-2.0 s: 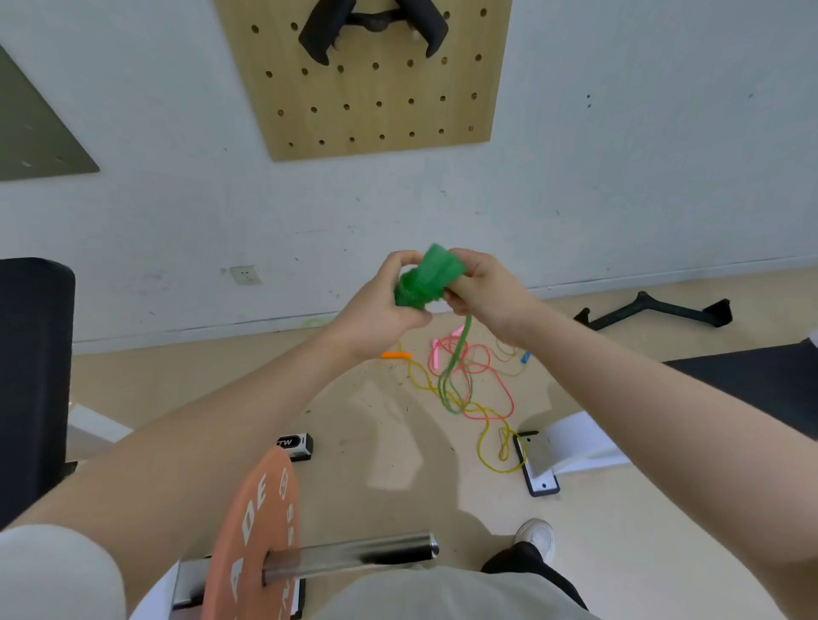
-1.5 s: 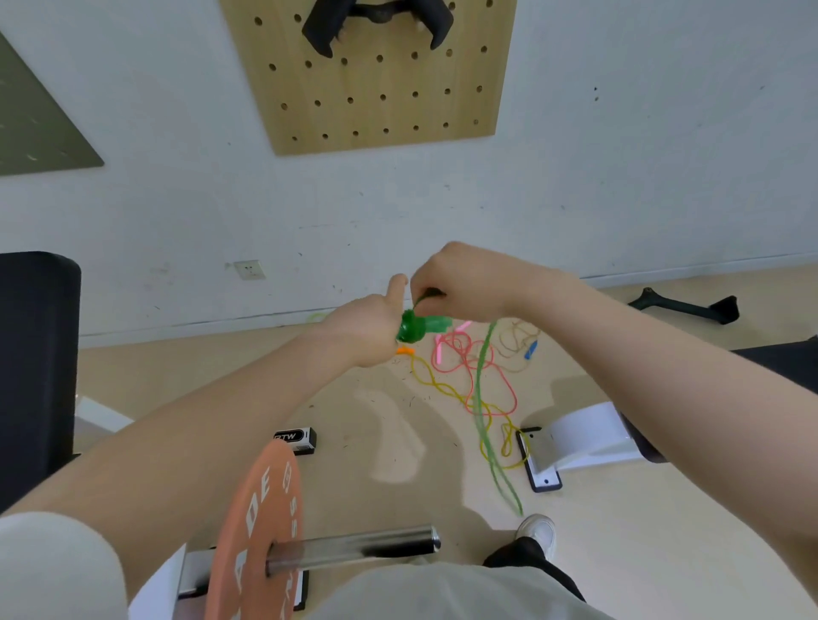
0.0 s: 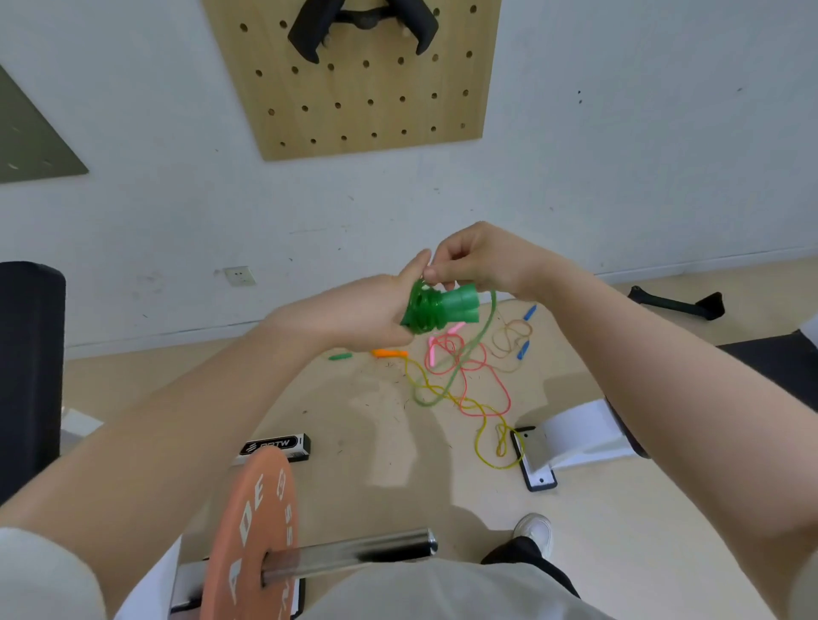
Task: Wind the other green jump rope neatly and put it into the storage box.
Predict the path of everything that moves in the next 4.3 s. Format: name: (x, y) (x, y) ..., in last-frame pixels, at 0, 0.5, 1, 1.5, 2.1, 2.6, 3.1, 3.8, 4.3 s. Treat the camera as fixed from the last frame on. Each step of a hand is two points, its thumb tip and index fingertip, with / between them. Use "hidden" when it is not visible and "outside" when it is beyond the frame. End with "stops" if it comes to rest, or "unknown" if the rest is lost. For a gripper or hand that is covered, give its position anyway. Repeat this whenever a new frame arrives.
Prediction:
green jump rope: (435, 308) (389, 275) (425, 334) (409, 242) (426, 259) (415, 358) (411, 386) (389, 342) (415, 344)
left hand: (416, 330)/(432, 250) (385, 300)/(376, 264) (399, 356)/(398, 329) (428, 259)/(418, 266) (447, 286)/(414, 266) (407, 390)/(458, 281) (411, 415)/(401, 384) (418, 341)/(407, 341) (434, 315)/(429, 339)
right hand: (420, 276)/(439, 282) (415, 321)/(409, 332) (399, 297)/(412, 289) (422, 281)/(415, 288) (395, 259)/(418, 291) (394, 324)/(395, 379) (406, 370)/(437, 384) (441, 341)/(420, 338) (427, 345)/(452, 374)

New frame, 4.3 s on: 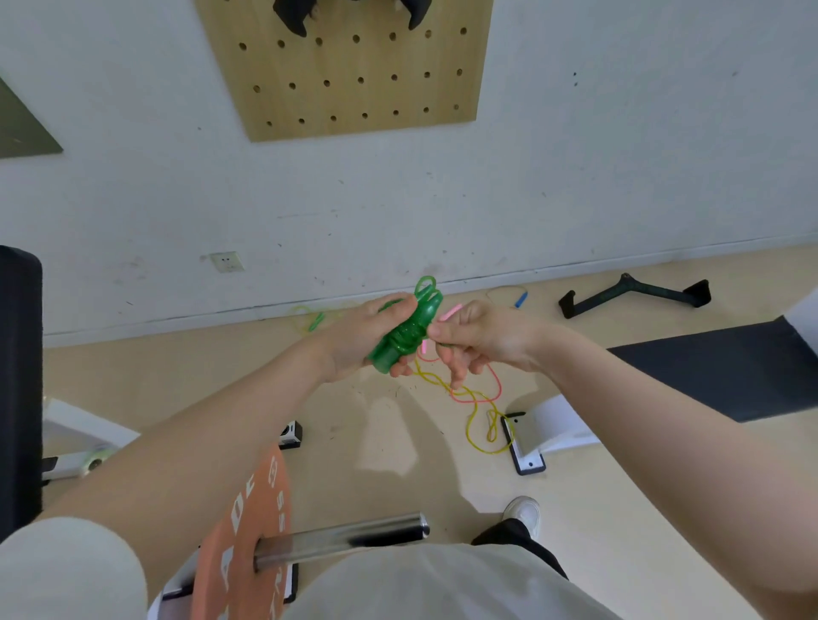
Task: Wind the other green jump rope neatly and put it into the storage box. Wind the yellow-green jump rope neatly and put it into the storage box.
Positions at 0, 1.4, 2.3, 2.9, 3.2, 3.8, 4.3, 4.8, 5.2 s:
green jump rope: (409, 330) (409, 307) (446, 316) (713, 300) outside outside outside outside outside
left hand: (428, 300)/(423, 326) (415, 272)/(421, 298) (437, 287)/(453, 314) (638, 276)/(655, 296) (743, 250)/(765, 272) outside outside outside/(817, 288) (783, 279)/(768, 280)
right hand: (421, 331)/(447, 360) (431, 249)/(433, 247) (450, 311)/(464, 317) (675, 292)/(649, 277) (747, 282)/(740, 275) outside outside outside (805, 268)/(786, 275)

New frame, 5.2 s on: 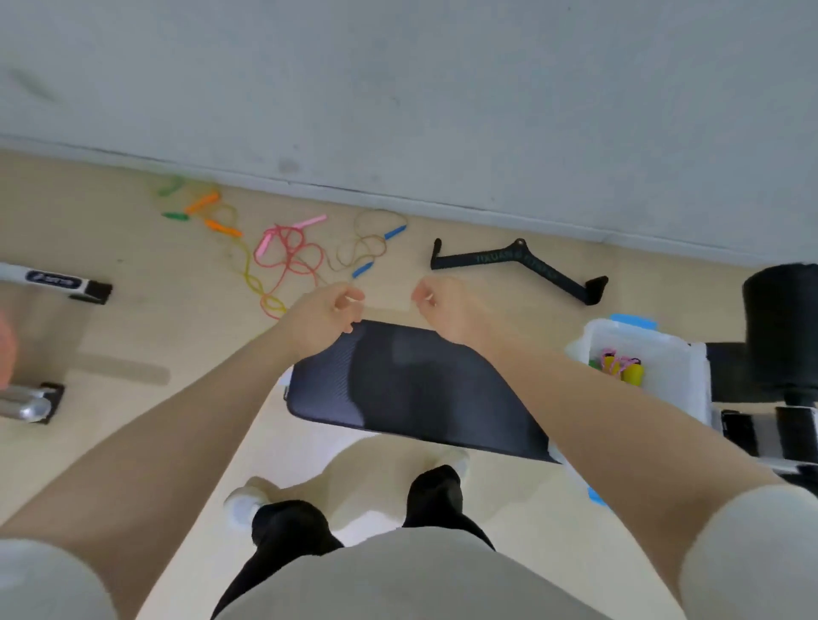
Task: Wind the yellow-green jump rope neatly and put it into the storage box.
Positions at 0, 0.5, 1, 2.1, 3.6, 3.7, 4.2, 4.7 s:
yellow-green jump rope with green handles: (173, 201) (173, 201) (173, 201) (173, 201) outside outside outside outside
left hand: (358, 303)/(364, 298) outside outside (150, 211)/(161, 200) outside outside outside outside
right hand: (426, 298)/(418, 300) (105, 321)/(117, 324) (71, 201)/(82, 200) (164, 190)/(161, 182) (1, 17)/(7, 19) (12, 16)/(7, 11) outside outside

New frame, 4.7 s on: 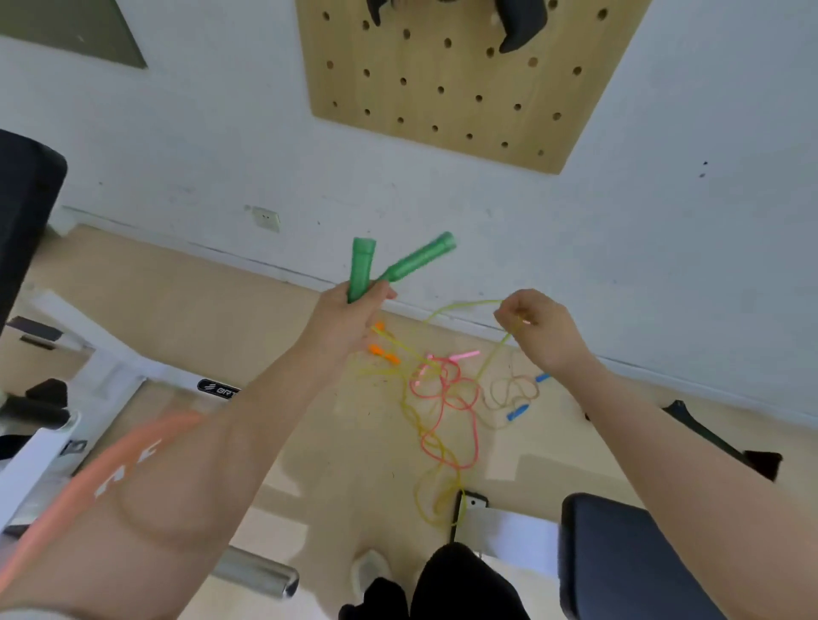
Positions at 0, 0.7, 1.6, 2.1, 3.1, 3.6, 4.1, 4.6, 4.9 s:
yellow-green jump rope with green handles: (386, 279) (446, 325) (648, 539) (551, 528) (454, 514) (487, 444) (464, 514) (444, 473) (446, 474)
left hand: (386, 283)/(393, 297) (454, 310)/(467, 335) (648, 530)/(647, 520) (565, 491)/(568, 513) (460, 443)/(464, 443) (379, 295)/(383, 298) (499, 447)/(506, 499) (480, 441)/(485, 475) (458, 395)/(477, 426)
right hand: (502, 314)/(499, 315) (514, 423)/(516, 446) (649, 477)/(634, 446) (631, 437)/(657, 473) (507, 464)/(480, 428) (504, 469)/(531, 509) (494, 417)/(490, 385) (479, 420)/(462, 415) (467, 453)/(463, 454)

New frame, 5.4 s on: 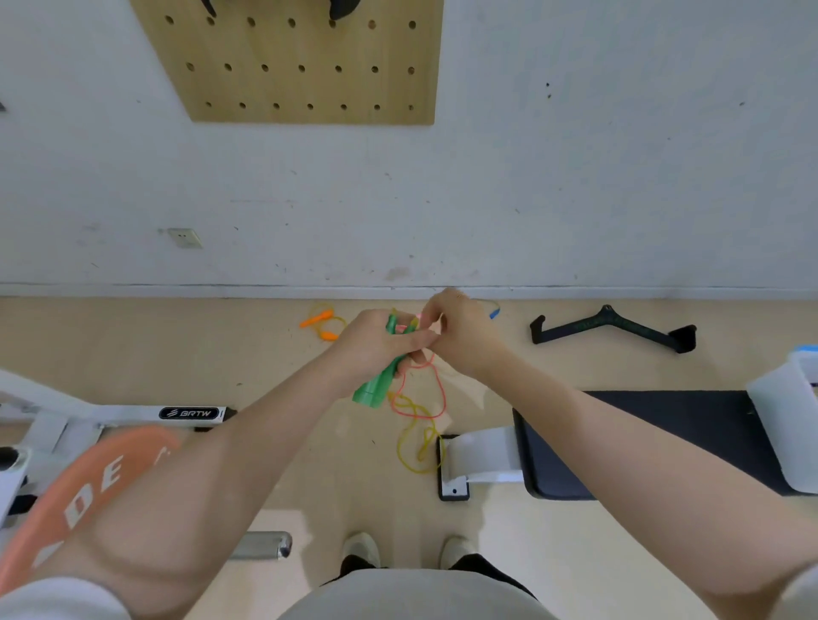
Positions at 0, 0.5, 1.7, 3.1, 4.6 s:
yellow-green jump rope with green handles: (386, 366) (406, 348) (488, 355) (523, 417) (505, 348)
left hand: (436, 333)/(430, 342) (441, 301)/(428, 317) (502, 388)/(474, 345) (486, 405)/(488, 411) (482, 388)/(480, 370)
right hand: (425, 333)/(423, 328) (453, 319)/(449, 332) (509, 369)/(498, 351) (511, 374)/(556, 369) (513, 374)/(531, 402)

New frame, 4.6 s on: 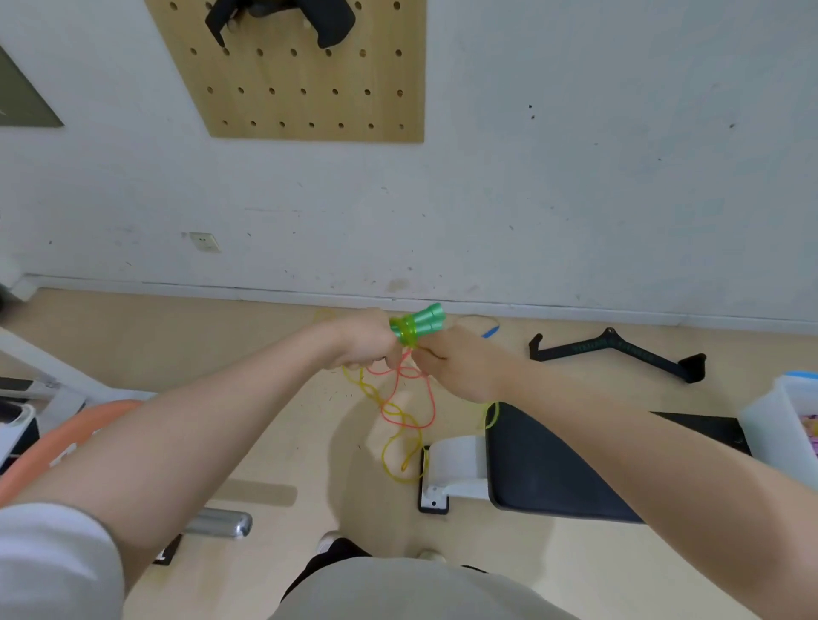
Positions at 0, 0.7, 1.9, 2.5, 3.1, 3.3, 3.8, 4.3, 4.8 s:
yellow-green jump rope with green handles: (413, 326) (434, 392) (370, 362) (332, 265) (302, 336) (276, 288) (276, 347) (347, 277) (272, 318)
left hand: (393, 363)/(396, 348) (408, 380)/(396, 383) (331, 361)/(339, 352) (322, 311)/(309, 277) (284, 349)/(279, 356) (276, 333)/(266, 317) (220, 379)/(275, 350) (277, 275)/(289, 286) (257, 337)/(251, 326)
right hand: (412, 347)/(425, 373) (442, 325)/(464, 330) (381, 309)/(404, 311) (332, 302)/(336, 331) (291, 292)/(311, 297) (268, 309)/(274, 323) (293, 363)/(298, 368) (263, 280)/(262, 268) (254, 328)/(275, 309)

